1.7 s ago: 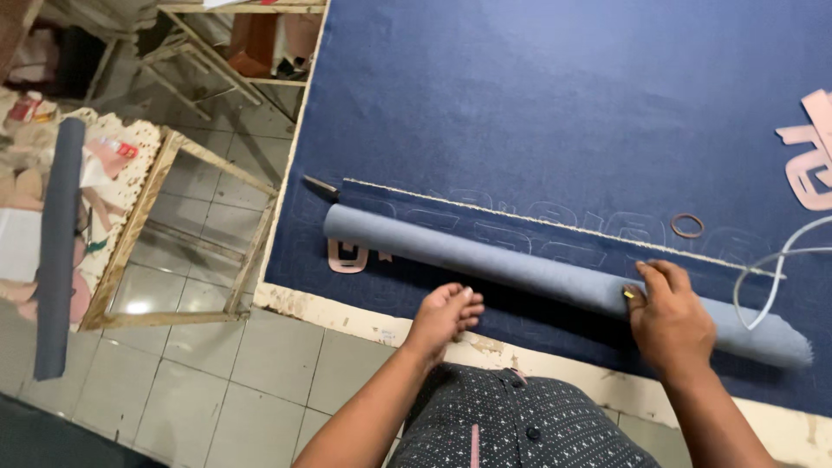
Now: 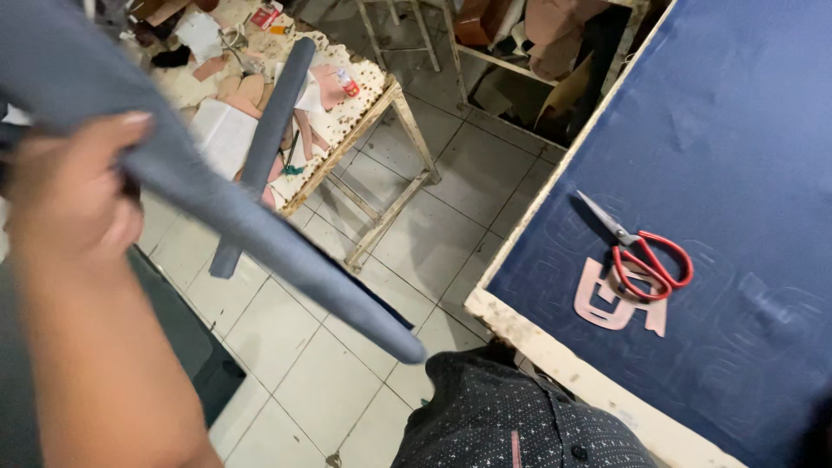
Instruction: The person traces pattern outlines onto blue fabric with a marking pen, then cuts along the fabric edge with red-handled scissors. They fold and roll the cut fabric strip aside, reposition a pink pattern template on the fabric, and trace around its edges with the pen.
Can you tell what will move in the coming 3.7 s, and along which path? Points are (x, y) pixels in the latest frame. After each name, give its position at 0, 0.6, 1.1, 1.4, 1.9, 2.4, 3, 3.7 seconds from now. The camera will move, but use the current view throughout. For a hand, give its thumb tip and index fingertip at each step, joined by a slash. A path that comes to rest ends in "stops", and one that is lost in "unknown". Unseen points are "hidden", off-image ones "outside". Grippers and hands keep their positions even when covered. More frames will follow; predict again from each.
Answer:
rolled blue-grey fabric strip: (208, 195) (110, 116) (252, 158) (252, 158) hidden hidden hidden hidden
red-handled scissors: (637, 250) (637, 250) (637, 250) (637, 250) (663, 254) outside stops
large blue fabric sheet: (702, 234) (702, 234) (702, 234) (702, 234) (702, 234) (702, 234) outside outside
left hand: (136, 122)/(127, 111) (90, 123)/(100, 136) (344, 245)/(339, 242) (526, 300)/(532, 279) (566, 313)/(568, 274) (563, 311)/(567, 265) (550, 330)/(556, 286) (523, 356)/(530, 315)

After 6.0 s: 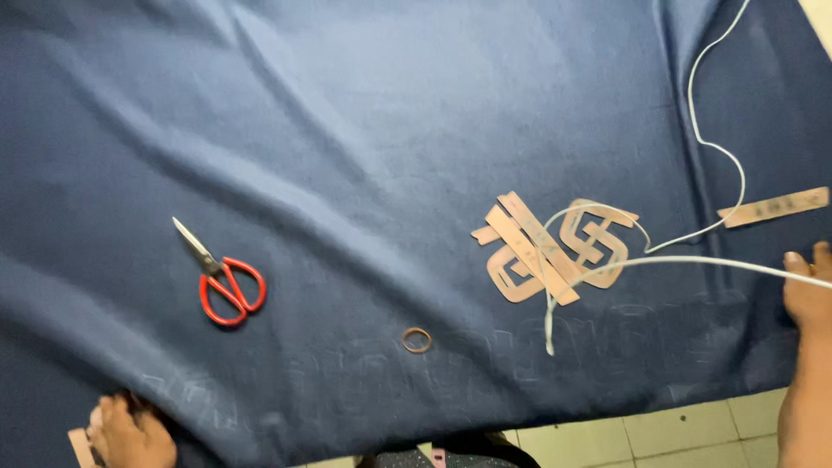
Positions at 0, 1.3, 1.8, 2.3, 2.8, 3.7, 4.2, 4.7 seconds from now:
pink interlocking pattern template: (82, 448) (59, 464) (83, 455) (86, 448) (132, 383) (102, 352) (86, 315) outside
large blue fabric sheet: (416, 221) (381, 221) (271, 265) (225, 277) (143, 284) (111, 327) (81, 333) (81, 333)
left hand: (145, 396)/(130, 392) (147, 405)/(103, 388) (172, 420)/(136, 403) (151, 417)/(127, 393) (87, 445)/(69, 412) outside/(83, 439) (47, 465)/(38, 440) outside

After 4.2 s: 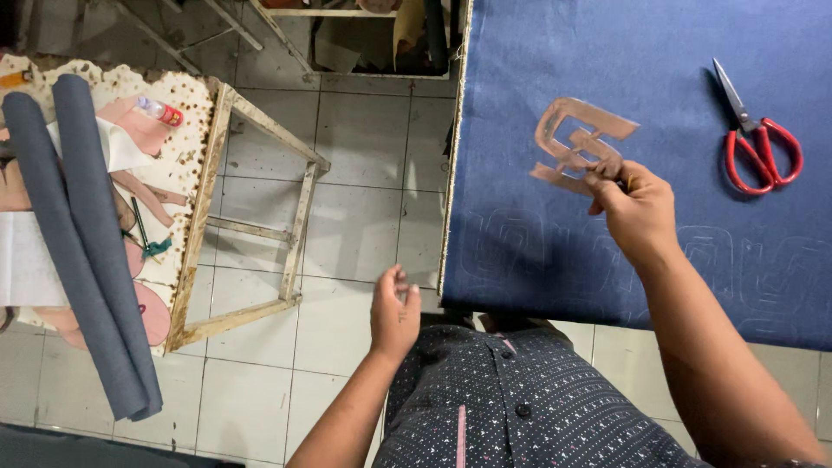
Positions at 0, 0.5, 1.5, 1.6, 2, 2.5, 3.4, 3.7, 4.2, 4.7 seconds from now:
pink interlocking pattern template: (582, 146) (530, 230) (542, 187) (555, 163) (518, 162) stops
left hand: (419, 289)/(403, 264) (489, 234)/(493, 219) (478, 200)/(482, 177) (462, 190)/(464, 168) (471, 197)/(466, 171) (467, 203)/(469, 183) stops
right hand: (584, 182)/(586, 182) (567, 215)/(552, 212) (573, 203)/(562, 208) (578, 184)/(570, 184) (549, 174)/(566, 155) (550, 176)/(560, 143) stops

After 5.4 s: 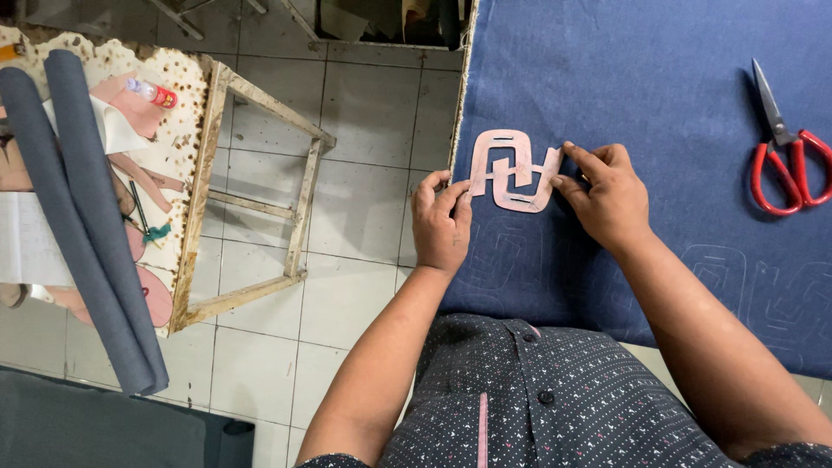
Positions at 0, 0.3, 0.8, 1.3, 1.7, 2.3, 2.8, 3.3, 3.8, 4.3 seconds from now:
thin marking pen: hidden hidden (558, 114) hidden hidden hidden (559, 166) (563, 186) (547, 181) hidden
left hand: (468, 196)/(468, 184) (483, 198)/(492, 185) (524, 198)/(509, 171) (532, 215)/(526, 186) (522, 197)/(508, 171) (520, 194)/(512, 174) (512, 196)/(511, 178) (524, 204)/(510, 171) (502, 179)/(509, 164) (493, 187)/(490, 174)
right hand: (555, 180)/(568, 146) (555, 180)/(568, 146) (555, 132)/(550, 131) (473, 182)/(473, 178) (480, 133)/(481, 132) (540, 139)/(540, 140) (558, 169)/(560, 161) (561, 191)/(557, 185) (547, 185)/(543, 179) (544, 152)/(544, 148)

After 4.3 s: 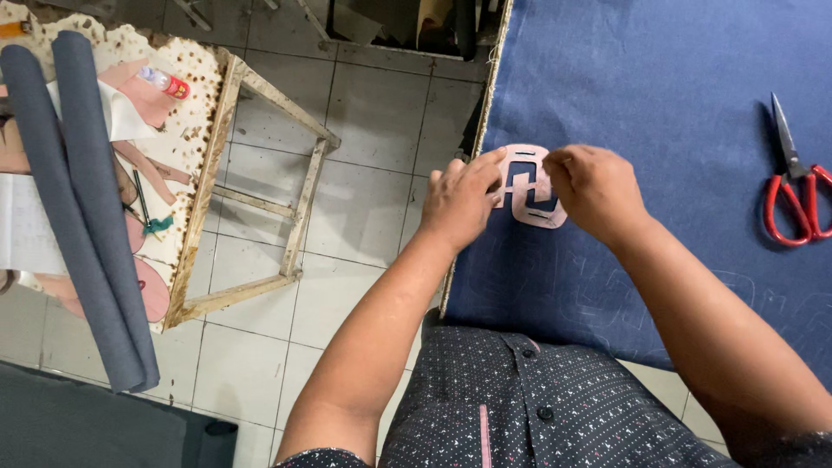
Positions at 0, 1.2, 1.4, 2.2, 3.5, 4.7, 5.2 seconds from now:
thin marking pen: hidden (516, 208) (503, 212) hidden (548, 212) (595, 163) (579, 205)
left hand: (496, 199)/(495, 186) (493, 195)/(490, 194) (492, 195)/(490, 193) (498, 192)/(505, 171) (523, 211)/(518, 184) (519, 203)/(542, 178) (522, 211)/(540, 178)
right hand: (550, 167)/(549, 163) (519, 216)/(514, 210) (509, 219)/(503, 213) (521, 177)/(524, 178) (554, 215)/(552, 210) (600, 164)/(599, 158) (583, 216)/(582, 210)

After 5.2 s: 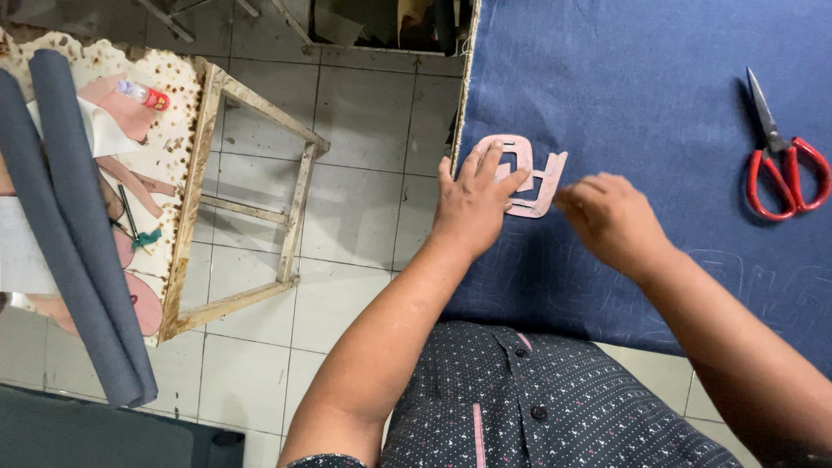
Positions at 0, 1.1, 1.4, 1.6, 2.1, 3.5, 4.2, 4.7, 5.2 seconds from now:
pink interlocking pattern template: (517, 175) (517, 175) (517, 175) (517, 175) (517, 175) (515, 176) (614, 194) (597, 193) (595, 192)
thin marking pen: (562, 194) (535, 217) (522, 210) (528, 209) (543, 205) (514, 125) (692, 197) (661, 216) hidden
left hand: (507, 203)/(522, 169) (490, 194)/(506, 173) (477, 188)/(500, 164) (480, 186)/(499, 164) (499, 201)/(497, 178) (504, 197)/(498, 166) (480, 189)/(471, 155) (480, 192)/(488, 166) (548, 222)/(553, 204)
right hand: (566, 205)/(565, 199) (538, 226)/(536, 219) (521, 216)/(522, 210) (508, 194)/(508, 189) (543, 211)/(546, 206) (519, 142)/(510, 122) (661, 200)/(665, 204) (638, 215)/(648, 215) (639, 216)/(647, 179)

